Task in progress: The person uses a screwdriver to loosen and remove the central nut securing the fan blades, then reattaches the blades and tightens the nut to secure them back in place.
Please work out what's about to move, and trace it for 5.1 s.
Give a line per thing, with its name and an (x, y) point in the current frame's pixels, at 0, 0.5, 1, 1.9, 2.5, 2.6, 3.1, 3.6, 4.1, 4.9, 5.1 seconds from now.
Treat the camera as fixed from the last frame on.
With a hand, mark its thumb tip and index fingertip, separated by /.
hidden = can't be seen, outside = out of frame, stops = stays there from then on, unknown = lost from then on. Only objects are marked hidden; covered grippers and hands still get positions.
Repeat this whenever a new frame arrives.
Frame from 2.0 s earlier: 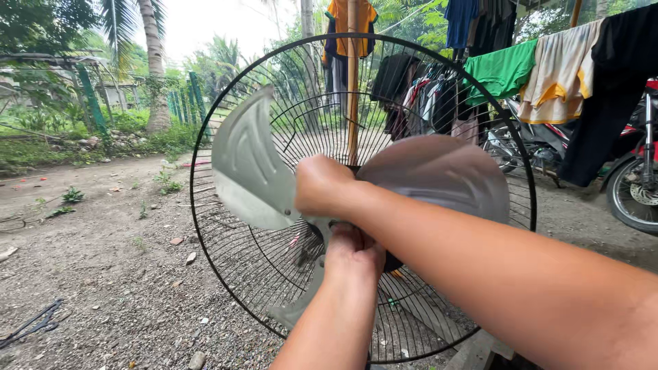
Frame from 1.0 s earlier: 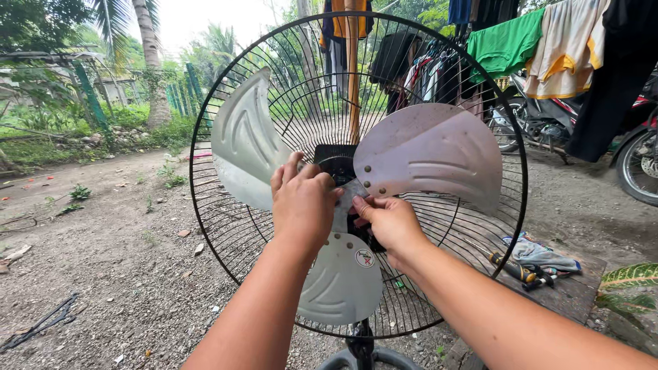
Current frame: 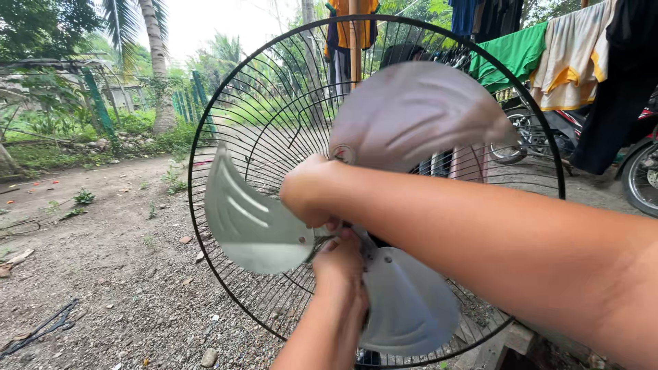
three-blade metal fan propeller: (341, 226) (348, 214) (357, 222) (355, 216) (358, 217) (358, 218) (363, 219) (357, 222) (360, 217) (353, 215) (346, 219)
left hand: (351, 227)/(356, 234) (331, 248)/(319, 253) (345, 228)/(338, 225) (382, 224)/(402, 230) (347, 213)/(345, 204) (345, 214)/(345, 207) (356, 229)/(344, 228) (378, 233)/(377, 237) (361, 219)/(364, 231) (350, 213)/(357, 223) (344, 218)/(357, 221)
right hand: (329, 224)/(317, 210) (325, 248)/(330, 254) (380, 230)/(380, 231) (312, 184)/(329, 179) (381, 211)/(378, 214) (376, 210)/(376, 213) (359, 196)/(365, 187) (331, 211)/(327, 205) (384, 224)/(434, 243) (358, 206)/(372, 202) (353, 204)/(354, 199)

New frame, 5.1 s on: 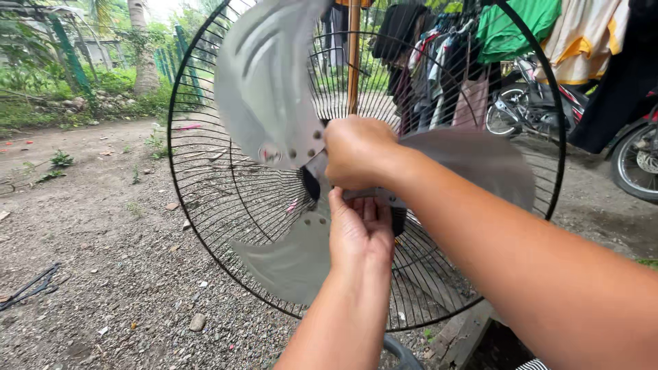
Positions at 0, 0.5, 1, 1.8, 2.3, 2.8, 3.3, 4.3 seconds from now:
left hand: (337, 184)/(350, 187) (337, 188)/(326, 202) (346, 185)/(334, 194) (341, 185)/(353, 187) (336, 190)/(348, 196) (341, 187)/(334, 197) (352, 192)/(348, 189) (340, 182)/(333, 188)
right hand: (347, 168)/(348, 163) (335, 148)/(351, 145) (376, 178)/(374, 183) (332, 149)/(334, 144) (341, 172)/(350, 173) (356, 189)/(353, 193) (346, 169)/(352, 163) (367, 190)/(363, 194)

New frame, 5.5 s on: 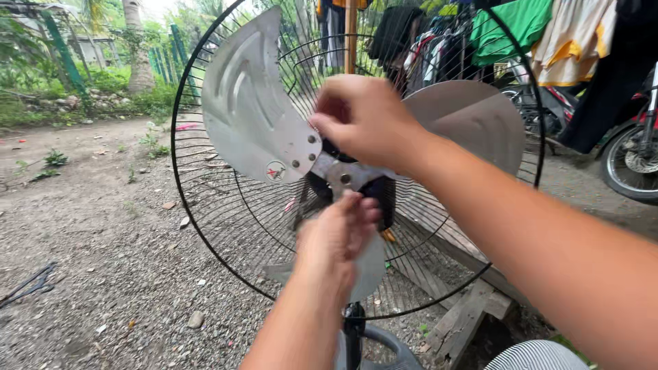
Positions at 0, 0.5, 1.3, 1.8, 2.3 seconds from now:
left hand: (341, 191)/(356, 197) (346, 193)/(343, 203) (382, 188)/(394, 184) (340, 187)/(340, 197) (346, 196)/(345, 194)
right hand: (315, 122)/(324, 114) (366, 162)/(364, 172) (317, 163)/(313, 155) (370, 180)/(369, 180) (350, 170)/(357, 167)

